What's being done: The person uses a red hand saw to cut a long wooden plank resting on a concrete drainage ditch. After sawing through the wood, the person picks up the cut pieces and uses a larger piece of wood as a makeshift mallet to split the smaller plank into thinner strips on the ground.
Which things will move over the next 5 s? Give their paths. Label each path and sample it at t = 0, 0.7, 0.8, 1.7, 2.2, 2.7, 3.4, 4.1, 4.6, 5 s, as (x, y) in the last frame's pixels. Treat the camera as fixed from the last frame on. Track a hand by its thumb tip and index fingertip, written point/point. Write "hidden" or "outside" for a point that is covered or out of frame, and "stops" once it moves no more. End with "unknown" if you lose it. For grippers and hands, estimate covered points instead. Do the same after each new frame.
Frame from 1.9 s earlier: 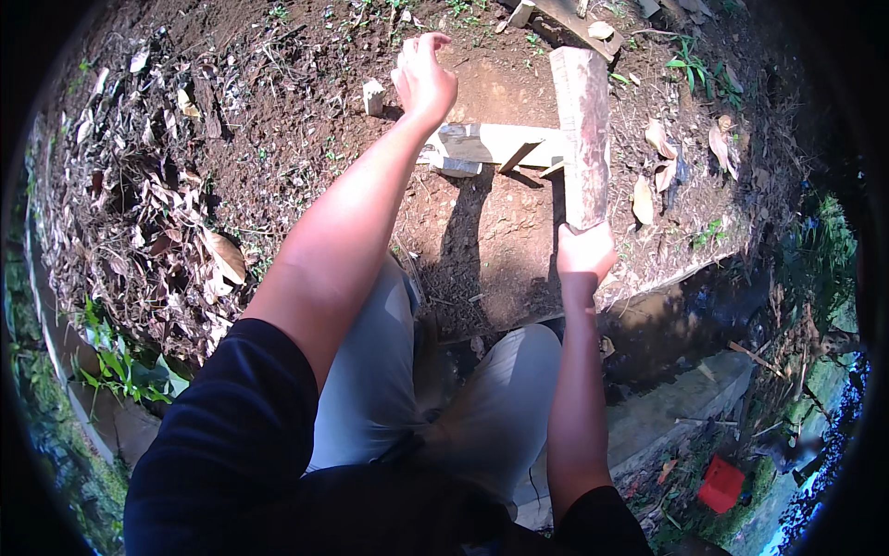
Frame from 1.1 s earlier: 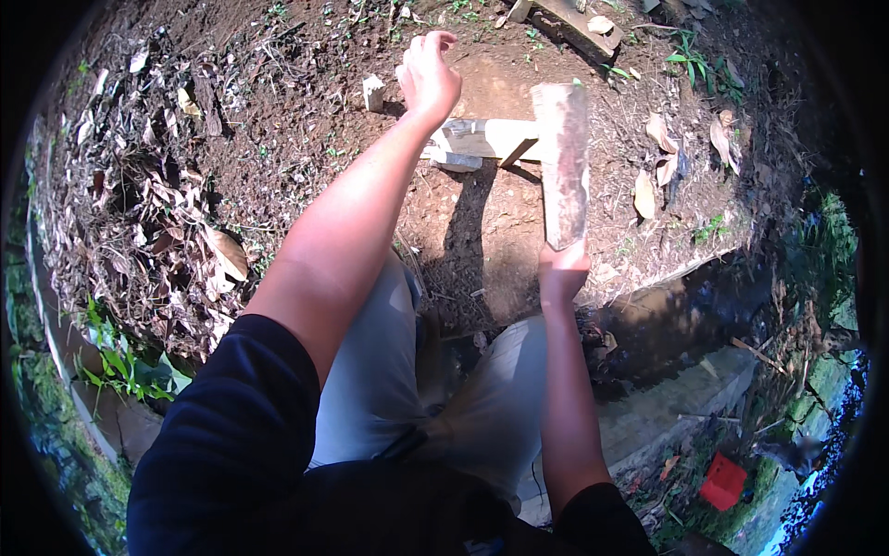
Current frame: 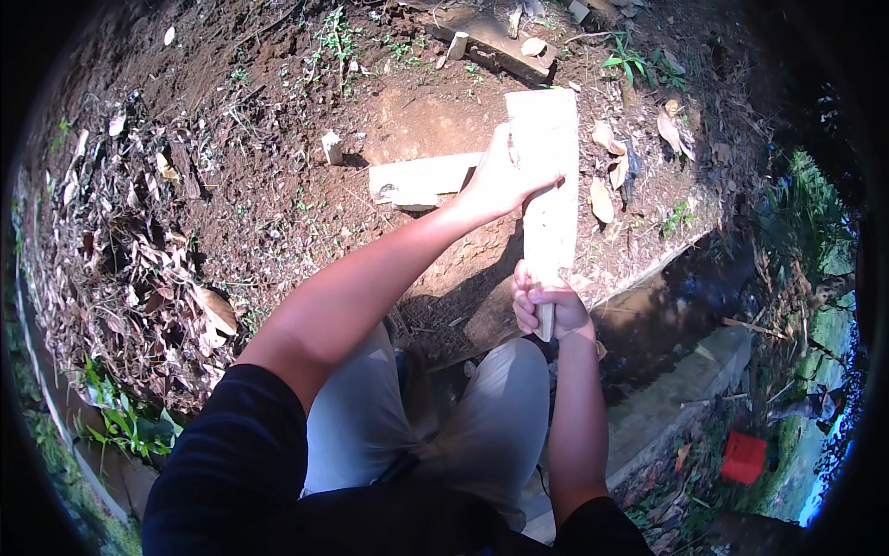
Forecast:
pair of weathered wooden boards: (549, 202) (531, 185) (527, 187) (523, 166) (516, 179) (504, 181) (586, 133) (516, 186) (536, 177) (614, 155)
left hand: (560, 174)/(524, 129) (550, 183)/(492, 155) (546, 188)/(491, 160) (369, 83)/(348, 84) (361, 81)/(341, 79) (356, 77)/(339, 74) (355, 80)/(337, 75) (367, 74)/(348, 69) (368, 72)/(350, 66) (357, 76)/(343, 70)
right hand: (531, 296)/(526, 281) (527, 242)/(548, 210) (525, 251)/(546, 213) (523, 208)/(547, 173) (515, 206)/(540, 171) (499, 216)/(530, 185) (548, 169)/(605, 146) (502, 228)/(540, 198) (514, 224)/(554, 200) (552, 165)/(618, 163)

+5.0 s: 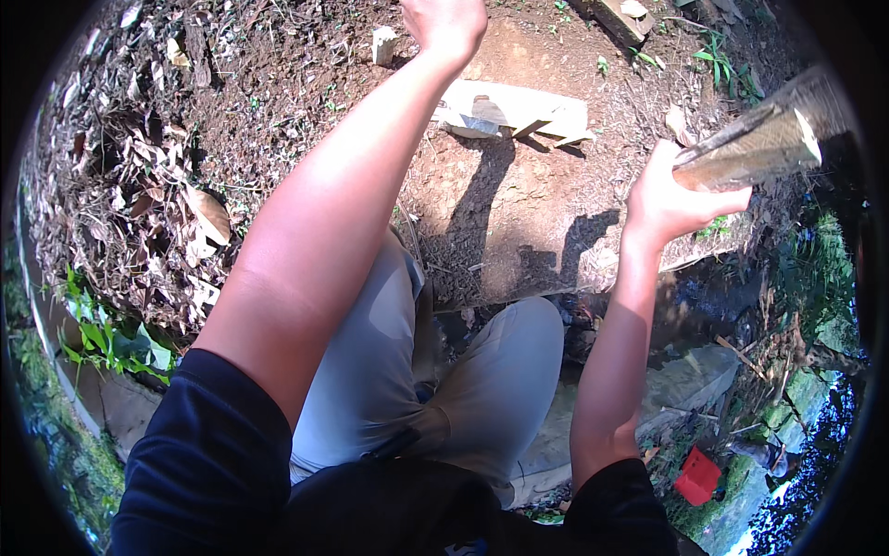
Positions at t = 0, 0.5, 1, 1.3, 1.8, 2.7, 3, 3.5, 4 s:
pair of weathered wooden boards: (722, 156) (702, 150) (679, 126) (557, 136) (616, 164) (606, 189) (578, 244) (530, 268) (537, 275)
right hand: (654, 136)/(722, 165) (640, 140)/(703, 155) (630, 132)/(689, 137) (548, 178)/(579, 158) (584, 202)/(612, 175) (586, 212)/(596, 208) (568, 241)/(568, 247) (525, 261)/(520, 267) (520, 266)/(524, 272)

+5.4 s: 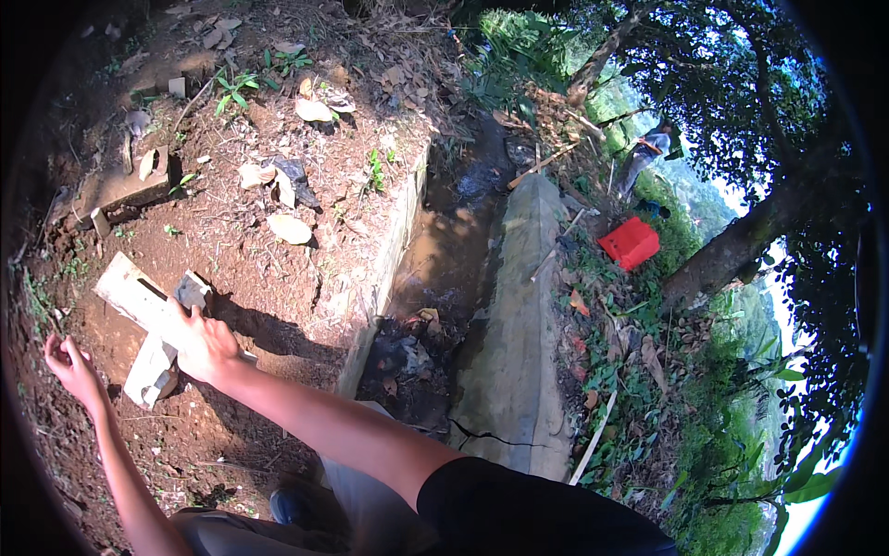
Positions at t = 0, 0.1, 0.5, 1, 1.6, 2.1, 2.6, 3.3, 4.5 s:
pair of weathered wooden boards: (161, 316) (150, 289) (153, 272) (190, 238) (197, 243) (241, 248) (207, 283) (167, 293) (238, 301)
right hand: (194, 347)/(180, 292) (172, 326)/(173, 261) (152, 320)/(185, 255) (173, 286)/(193, 250) (190, 276)/(201, 226) (235, 287)/(251, 249) (207, 319)/(221, 270) (163, 331)/(167, 268) (256, 333)/(259, 293)

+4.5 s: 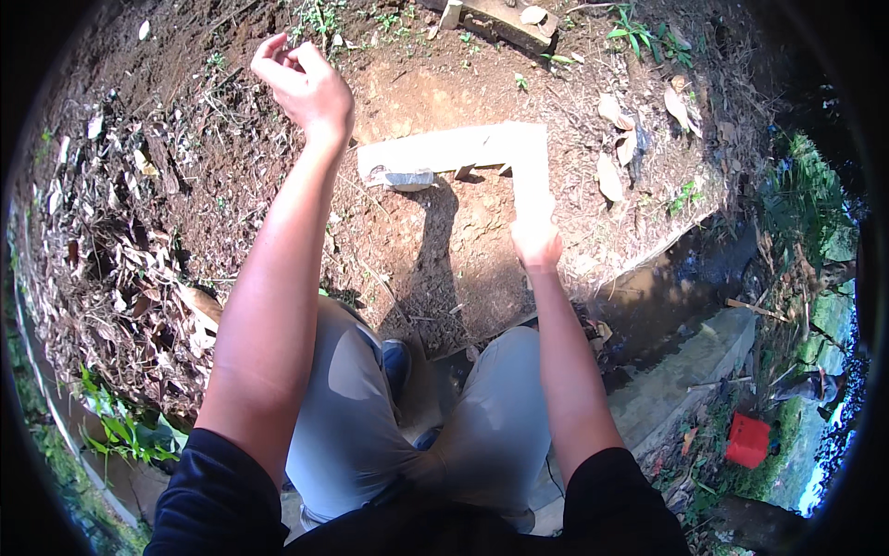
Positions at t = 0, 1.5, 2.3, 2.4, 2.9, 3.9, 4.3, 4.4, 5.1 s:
pair of weathered wooden boards: (532, 188) (372, 88) (353, 75) (353, 93) (435, 183) (524, 294) (502, 332) (492, 346) outside
left hand: (300, 46)/(281, 40) (612, 108)/(595, 41) (614, 138)/(603, 67) (610, 140)/(599, 68) (565, 146)/(557, 88) (457, 162)/(458, 146) (457, 183)/(451, 145) (445, 192)/(439, 158) (251, 495)/(259, 462)
right hand: (524, 225)/(555, 200) (357, 122)/(391, 96) (328, 124)/(365, 63) (328, 152)/(352, 94) (438, 251)/(463, 202) (523, 302)/(507, 294) (502, 337)/(479, 322) (500, 355)/(474, 339) outside

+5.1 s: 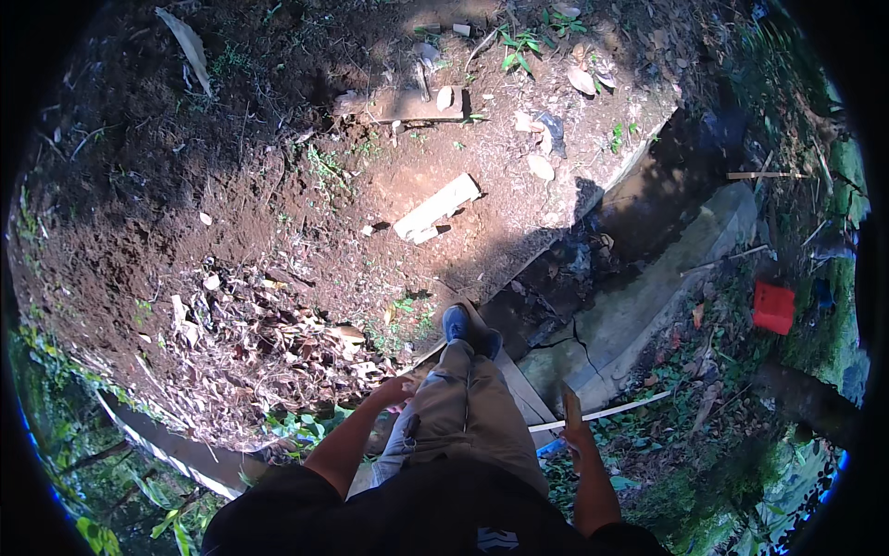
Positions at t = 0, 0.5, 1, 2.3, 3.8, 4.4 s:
pair of weathered wooden boards: (572, 417) (552, 405) (538, 406) (489, 222) (475, 251) (473, 253)
thick pale wooden plank: (436, 206) (436, 206) (444, 206) (389, 345) (388, 330) (382, 325)
left hand: (415, 390)/(413, 381) (428, 243)/(418, 230) (433, 221)/(423, 209) (401, 370)/(388, 373) (398, 353)/(386, 356) (390, 349)/(376, 351)
right hand: (561, 434)/(571, 430) (540, 422)/(557, 408) (527, 422)/(542, 415) (488, 232)/(498, 229) (458, 262)/(479, 261) (457, 267)/(476, 263)

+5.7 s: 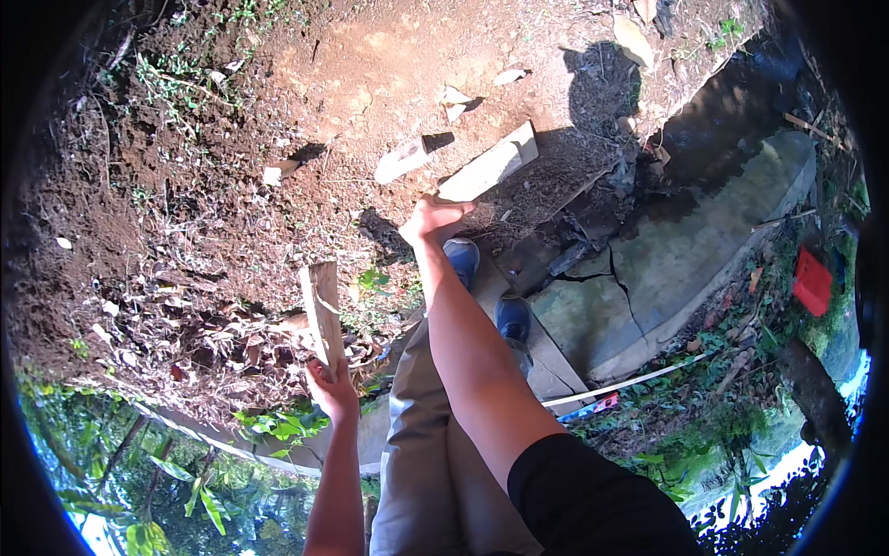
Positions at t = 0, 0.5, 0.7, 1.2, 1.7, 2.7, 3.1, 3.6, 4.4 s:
pair of weathered wooden boards: (475, 178) (462, 170) (478, 179) (486, 186) (510, 211) (564, 307) (578, 332) (655, 340) (660, 375)
thick pale wooden plank: (324, 327) (329, 348) (324, 351) (332, 354) (341, 359) (330, 377) (341, 368) (337, 413) (355, 514)
left hand: (344, 368)/(325, 371) (347, 379)/(328, 381) (345, 383)/(328, 388) (354, 383)/(337, 388) (361, 389)/(345, 393) (335, 387)/(334, 385) (344, 389)/(341, 381) (346, 429)/(328, 416) (362, 536)/(320, 500)
right hand: (432, 201)/(470, 199) (430, 205)/(469, 197) (444, 217)/(492, 203) (458, 231)/(502, 208) (500, 265)/(534, 229) (580, 356)/(586, 322) (594, 376)/(601, 344) (647, 374)/(658, 362) (654, 406)/(660, 398)

